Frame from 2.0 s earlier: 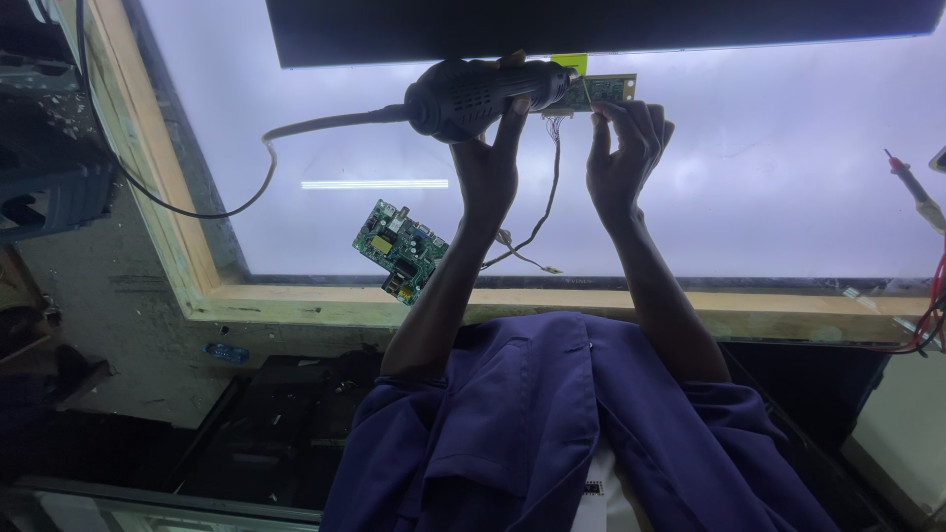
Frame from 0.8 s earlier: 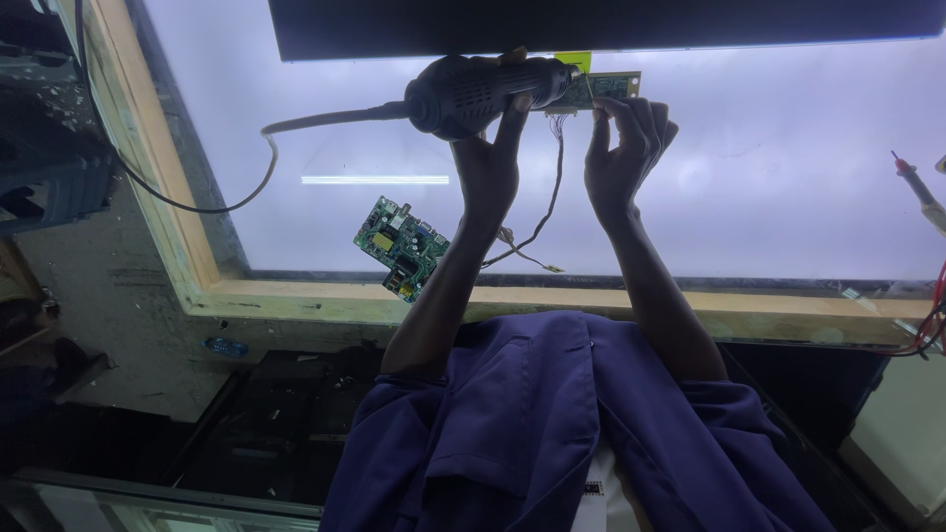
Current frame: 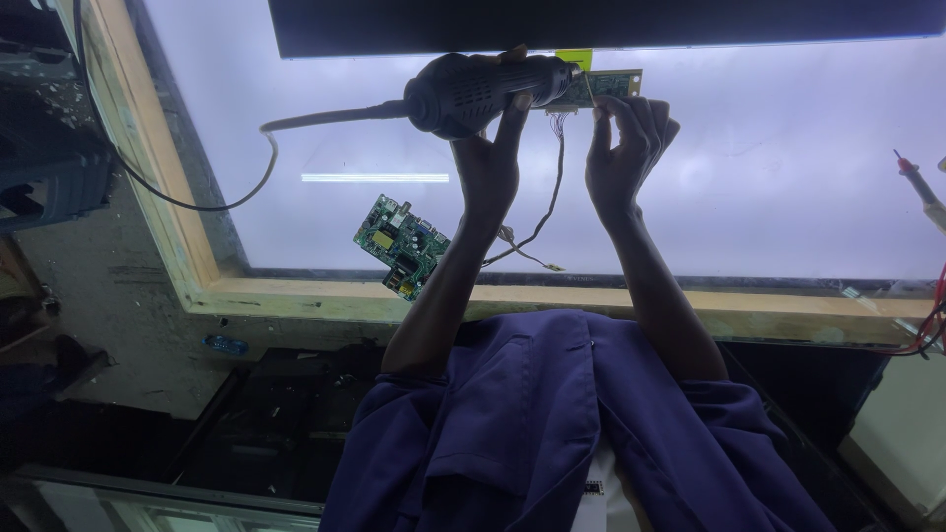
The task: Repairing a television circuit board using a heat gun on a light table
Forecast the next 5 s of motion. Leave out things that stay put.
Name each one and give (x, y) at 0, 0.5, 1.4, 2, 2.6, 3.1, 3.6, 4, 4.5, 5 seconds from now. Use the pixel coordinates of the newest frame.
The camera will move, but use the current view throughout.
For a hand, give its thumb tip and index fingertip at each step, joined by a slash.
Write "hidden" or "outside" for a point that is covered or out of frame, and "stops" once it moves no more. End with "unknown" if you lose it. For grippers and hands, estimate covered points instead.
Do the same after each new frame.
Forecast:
left hand: (529, 95)/(505, 57) (528, 97)/(497, 61) (526, 98)/(499, 58) (523, 100)/(490, 65) (521, 100)/(491, 65) (523, 100)/(496, 64) (519, 101)/(492, 66) (519, 101)/(491, 66) stops

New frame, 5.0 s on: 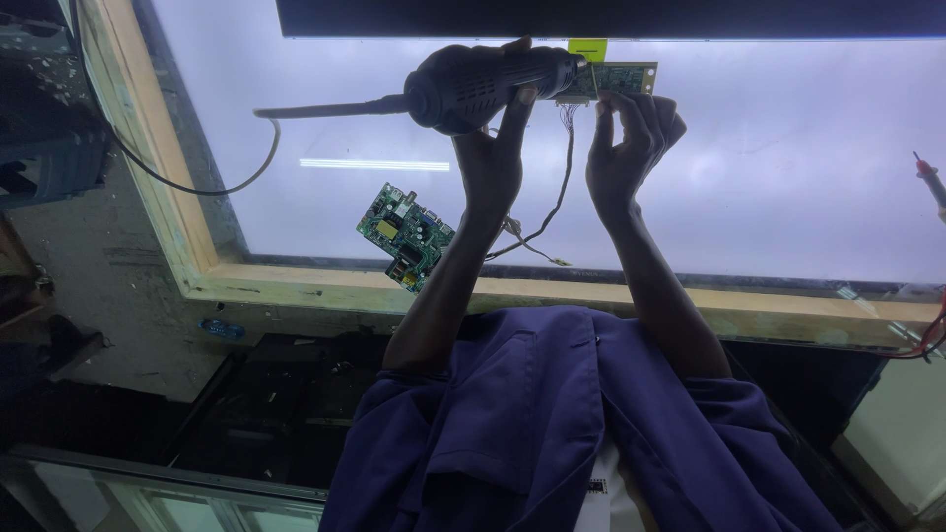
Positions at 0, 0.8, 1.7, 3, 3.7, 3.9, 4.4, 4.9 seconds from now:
black corded heat gun: (483, 86) (485, 84) (482, 85) (473, 87) (471, 87) stops
thin metal tweezers: (596, 86) (595, 86) (592, 86) (586, 87) (582, 86) stops
right hand: (604, 99)/(599, 99) (602, 98)/(598, 96) (599, 97)/(594, 98) (593, 97)/(588, 94) (588, 98)/(583, 96) (587, 99)/(582, 95) (585, 98)/(580, 96) (579, 101)/(577, 97)

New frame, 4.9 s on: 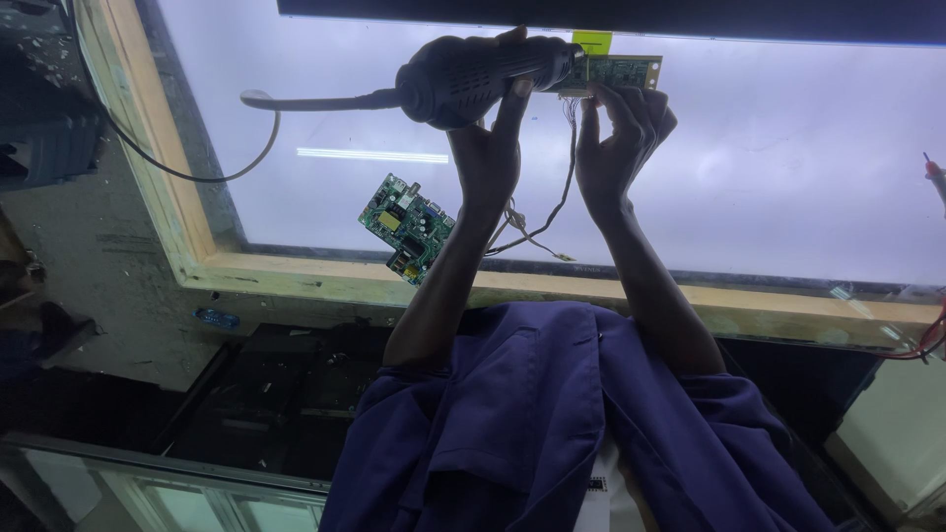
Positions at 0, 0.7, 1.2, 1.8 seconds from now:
black corded heat gun: (476, 77) (475, 76) (462, 65) outside
left hand: (529, 80)/(497, 43) (528, 80)/(496, 43) (517, 69)/(494, 31) outside

